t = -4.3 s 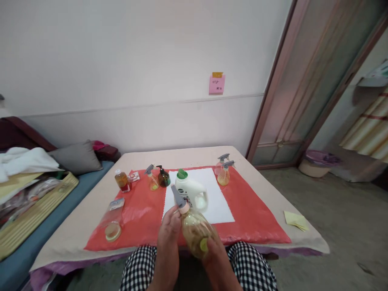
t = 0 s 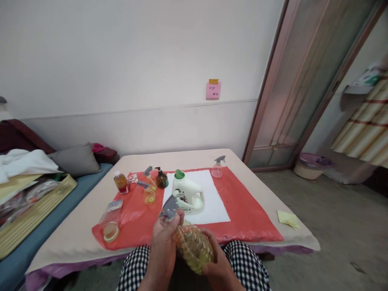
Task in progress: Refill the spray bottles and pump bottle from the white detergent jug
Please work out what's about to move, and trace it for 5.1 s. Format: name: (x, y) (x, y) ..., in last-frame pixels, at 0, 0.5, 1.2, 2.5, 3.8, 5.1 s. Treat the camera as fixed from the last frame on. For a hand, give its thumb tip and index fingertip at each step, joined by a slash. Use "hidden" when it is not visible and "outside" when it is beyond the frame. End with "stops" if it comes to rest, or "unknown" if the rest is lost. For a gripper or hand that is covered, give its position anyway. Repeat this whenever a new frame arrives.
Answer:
yellow ribbed spray bottle: (194, 247) (201, 239) (200, 178) (191, 162) (209, 214) (194, 221)
grey spray head with cream trigger: (170, 208) (116, 203) (120, 214) (125, 211) (124, 197) hidden
left hand: (179, 213)/(177, 209) (132, 201)/(140, 198) (134, 212)/(135, 210) (136, 216)/(137, 211) (138, 196)/(139, 194) unknown
right hand: (208, 273)/(198, 231) (216, 254)/(202, 226) (202, 179)/(202, 167) (191, 164)/(193, 151) (223, 212)/(216, 206) (209, 224)/(205, 211)

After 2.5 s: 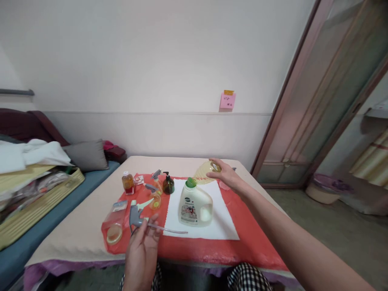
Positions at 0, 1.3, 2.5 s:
yellow ribbed spray bottle: (206, 171) (223, 230) (208, 236)
grey spray head with cream trigger: (136, 215) (140, 201) hidden
left hand: (147, 221)/(149, 217) (154, 202)/(155, 200) unknown
right hand: (207, 173)/(208, 160) (240, 230)/(230, 222) (226, 242)/(220, 226)

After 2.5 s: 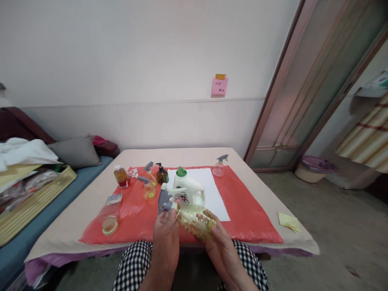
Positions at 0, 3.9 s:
pink spray bottle: (219, 169) (227, 209)
grey spray head with green trigger: (222, 158) (243, 187)
right hand: (212, 224)/(207, 210) (229, 207)/(237, 200)

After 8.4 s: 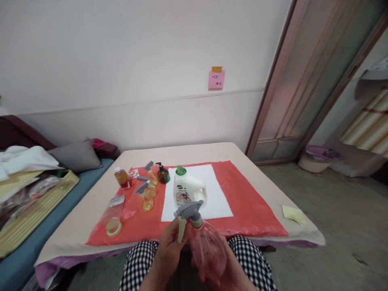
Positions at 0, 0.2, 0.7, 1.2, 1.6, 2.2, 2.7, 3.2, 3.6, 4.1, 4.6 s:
pink spray bottle: (208, 250) (210, 251) (206, 261) (212, 216) (203, 175) (194, 163) (189, 160) (188, 161) (192, 164) (203, 192) (203, 207)
grey spray head with green trigger: (190, 212) (193, 213) (183, 234) (129, 201) (129, 210) (137, 214) (133, 215) (131, 216) (133, 216) (134, 195) (134, 190)
left hand: (190, 227)/(194, 222) (192, 234)/(197, 228) (192, 235)/(197, 230) (137, 201)/(136, 195) (136, 213)/(136, 206) (142, 217)/(144, 210) (140, 221)/(140, 216) (138, 221)/(138, 215) (140, 221)/(140, 215) (142, 199)/(140, 193) (140, 194)/(139, 188)
right hand: (213, 229)/(195, 239) (213, 228)/(196, 240) (210, 235)/(191, 240) (226, 210)/(214, 199) (207, 173)/(210, 166) (196, 164)/(196, 149) (191, 164)/(187, 148) (190, 164)/(187, 148) (193, 165)/(193, 150) (215, 186)/(209, 181) (215, 203)/(206, 194)

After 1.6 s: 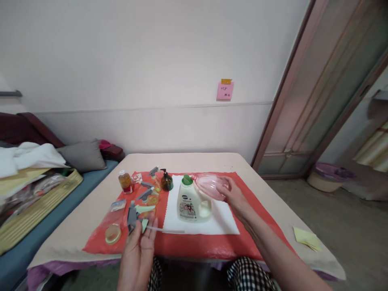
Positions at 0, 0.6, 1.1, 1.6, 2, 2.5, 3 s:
pink spray bottle: (212, 187) (203, 173) (197, 170) (196, 171) (200, 174) (211, 205) (211, 222)
grey spray head with green trigger: (134, 217) (140, 222) (137, 224) (135, 225) (136, 224) (140, 202) (140, 197)
left hand: (140, 221)/(141, 213) (146, 227)/(148, 219) (143, 230)/(144, 225) (142, 230)/(142, 224) (143, 230)/(144, 224) (147, 207)/(146, 200) (146, 202)/(146, 195)
right hand: (217, 185)/(219, 178) (205, 175)/(205, 159) (200, 174)/(196, 157) (199, 174)/(196, 157) (202, 175)/(203, 160) (225, 200)/(217, 194) (224, 220)/(215, 208)

